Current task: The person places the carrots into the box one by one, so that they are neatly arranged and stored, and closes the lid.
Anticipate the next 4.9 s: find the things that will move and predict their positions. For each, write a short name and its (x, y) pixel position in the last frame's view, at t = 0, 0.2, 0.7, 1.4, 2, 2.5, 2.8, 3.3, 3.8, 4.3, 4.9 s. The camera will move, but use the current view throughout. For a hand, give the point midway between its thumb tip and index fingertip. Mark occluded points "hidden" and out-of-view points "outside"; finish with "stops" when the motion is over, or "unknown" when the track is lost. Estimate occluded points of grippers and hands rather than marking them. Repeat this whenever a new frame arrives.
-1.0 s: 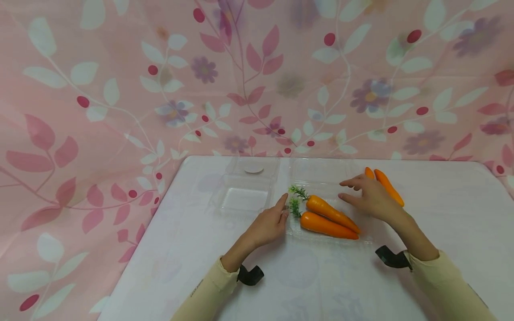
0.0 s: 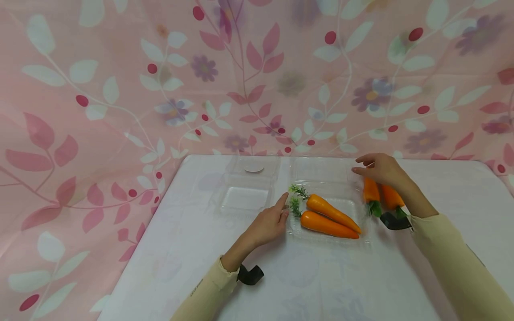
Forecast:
left hand: (287, 204) (287, 204) (287, 204) (287, 204) (287, 204) (287, 203) (287, 203) (287, 203) (286, 204) (283, 205) (284, 217)
right hand: (354, 166) (355, 165) (357, 169) (357, 168) (361, 160) (363, 161) (365, 168) (370, 184) (371, 199) (371, 208) (371, 215)

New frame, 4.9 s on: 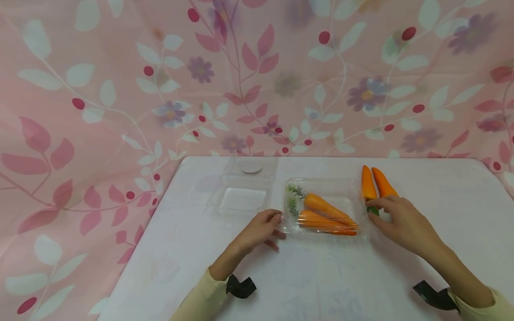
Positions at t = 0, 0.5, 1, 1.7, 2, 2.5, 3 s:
left hand: (282, 217) (285, 226) (287, 230) stops
right hand: (367, 214) (367, 221) (367, 231) (365, 238) stops

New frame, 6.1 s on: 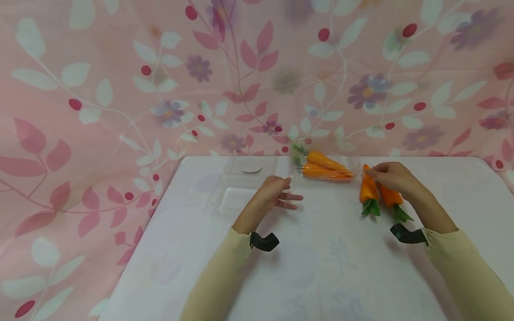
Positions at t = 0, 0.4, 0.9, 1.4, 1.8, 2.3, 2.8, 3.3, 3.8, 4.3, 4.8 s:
orange carrot with broad green leaves: (389, 193) (389, 193) (389, 193) (389, 193) (389, 193) (389, 193) (389, 193) (389, 193) (388, 188) (394, 189) (400, 189)
left hand: (288, 181) (266, 180) (234, 179) (215, 176) (208, 182) (213, 194) stops
right hand: (370, 173) (374, 174) (378, 178) (379, 181) (380, 183) (383, 183) (389, 184) (393, 190) (398, 197) (404, 196) (412, 195)

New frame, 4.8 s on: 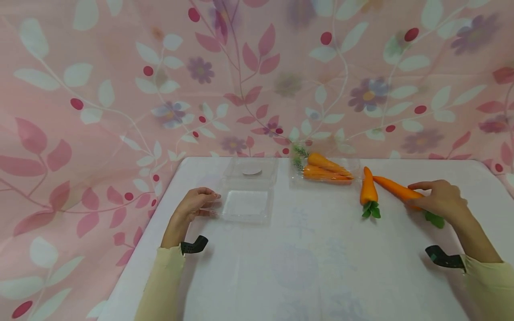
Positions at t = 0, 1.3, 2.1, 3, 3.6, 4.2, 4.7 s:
orange carrot with broad green leaves: (401, 192) (409, 197) (406, 195) (405, 194) (394, 183) (349, 181) (306, 184)
right hand: (412, 197) (421, 191) (415, 197) (409, 194) (393, 183) (346, 182) (303, 186)

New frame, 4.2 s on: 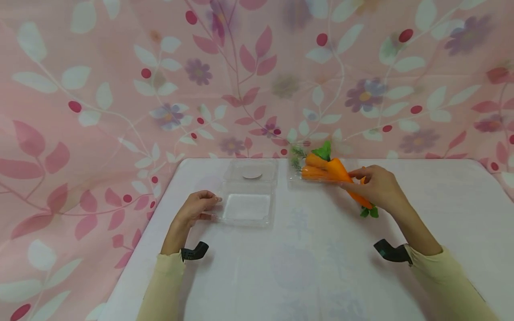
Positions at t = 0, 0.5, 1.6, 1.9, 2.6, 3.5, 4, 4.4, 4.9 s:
orange carrot with broad green leaves: (346, 181) (304, 185) (244, 193) (238, 199) (237, 212) (240, 215) stops
right hand: (343, 182) (301, 186) (240, 198) (235, 202) (237, 216) (241, 208) (255, 198) (273, 189) (298, 180)

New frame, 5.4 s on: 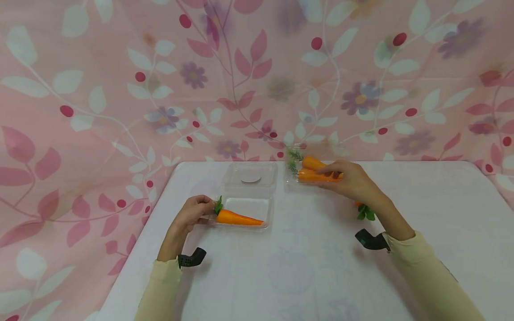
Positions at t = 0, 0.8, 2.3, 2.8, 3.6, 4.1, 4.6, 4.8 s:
orange carrot with broad green leaves: (359, 203) (359, 203) (366, 190) (371, 192) (381, 191) (392, 201) (394, 200) (396, 199)
right hand: (317, 181) (347, 184) (366, 191) (376, 194) (391, 195) (396, 197) (398, 195) (399, 190)

